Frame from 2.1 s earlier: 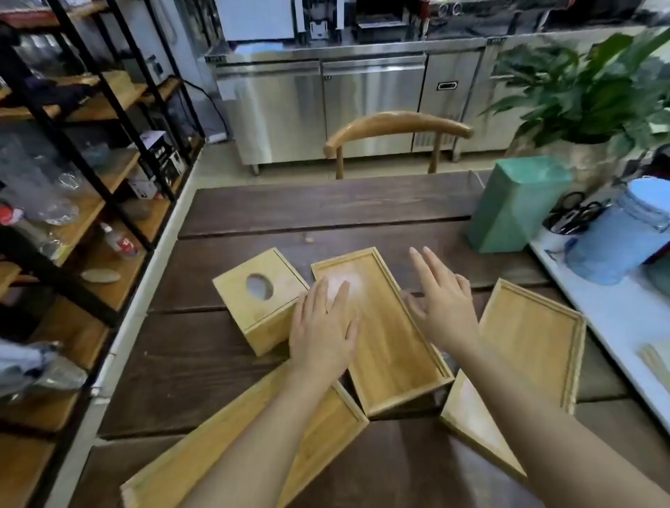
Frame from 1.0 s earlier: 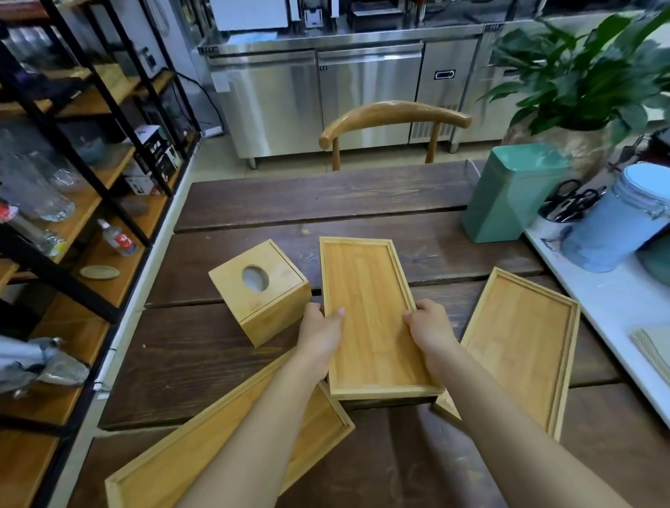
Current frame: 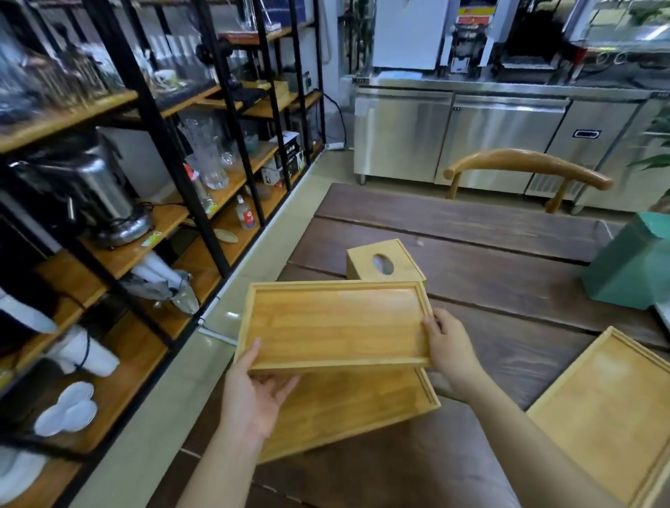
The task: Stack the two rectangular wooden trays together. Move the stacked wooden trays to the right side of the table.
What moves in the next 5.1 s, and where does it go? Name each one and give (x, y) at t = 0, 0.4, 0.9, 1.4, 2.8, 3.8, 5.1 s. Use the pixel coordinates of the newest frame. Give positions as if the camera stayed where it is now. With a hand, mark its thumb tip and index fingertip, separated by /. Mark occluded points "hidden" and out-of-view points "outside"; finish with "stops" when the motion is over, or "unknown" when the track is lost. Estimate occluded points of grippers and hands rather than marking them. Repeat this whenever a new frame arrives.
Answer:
rectangular wooden tray: (337, 325) (342, 375) (340, 384) (342, 382) (646, 372) (629, 407) outside
rectangular wooden tray: (340, 403) (340, 403) (340, 403) (349, 433) (595, 472) (575, 480) (605, 350)
rectangular wooden tray: (607, 419) (607, 419) (607, 419) (607, 419) (607, 419) (607, 419) outside
left hand: (267, 341)/(265, 338) (265, 408)/(264, 427) (268, 408)/(254, 419) (277, 394)/(271, 398) (579, 352)/(563, 337) (579, 389)/(582, 365) (661, 411)/(611, 364)
right hand: (427, 312)/(415, 310) (422, 336)/(420, 346) (417, 353)/(424, 368) (420, 354)/(422, 375) outside/(661, 375) (664, 421)/outside outside

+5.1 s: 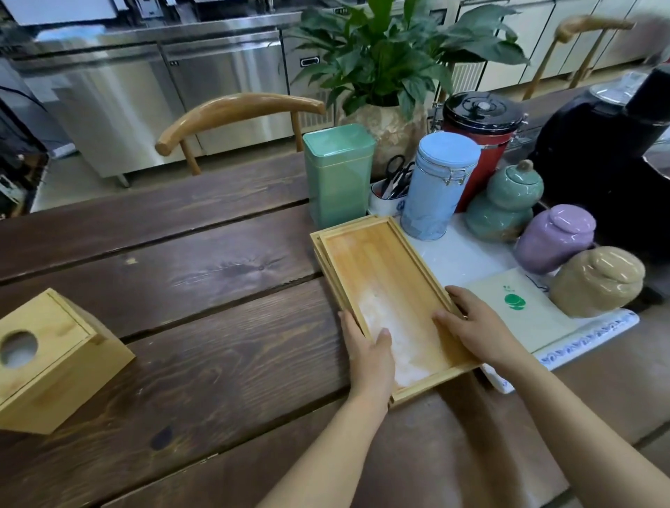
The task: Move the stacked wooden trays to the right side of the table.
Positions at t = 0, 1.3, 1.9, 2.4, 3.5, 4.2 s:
rectangular wooden tray: (337, 288) (427, 376) (433, 382) (432, 384) hidden hidden
left hand: (383, 326)/(343, 301) (369, 306)/(336, 281) (370, 315)/(336, 289) (369, 317)/(337, 290) (371, 321)/(338, 295) (366, 318)/(335, 294)
right hand: (435, 311)/(440, 287) (433, 292)/(426, 275) (438, 302)/(430, 282) stops

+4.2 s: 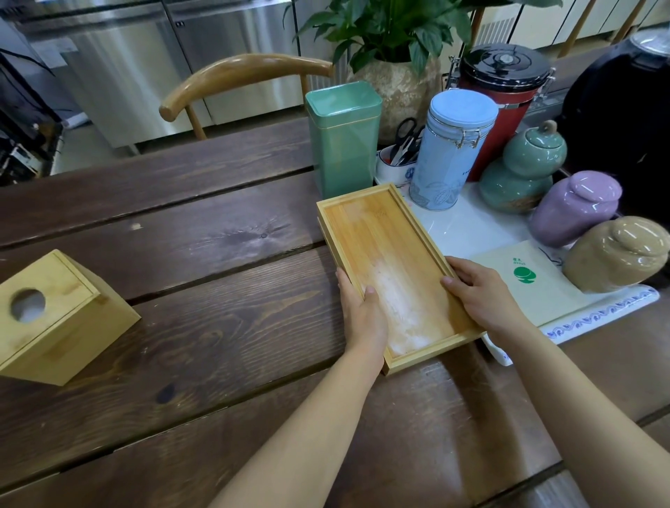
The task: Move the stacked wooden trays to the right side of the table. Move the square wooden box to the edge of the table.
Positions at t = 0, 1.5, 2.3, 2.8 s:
rectangular wooden tray: (396, 272) (252, 276) hidden hidden
square wooden box with oval hole: (54, 317) outside outside outside
left hand: (367, 287)/(336, 262) outside outside outside
right hand: (444, 276)/(435, 257) outside outside outside

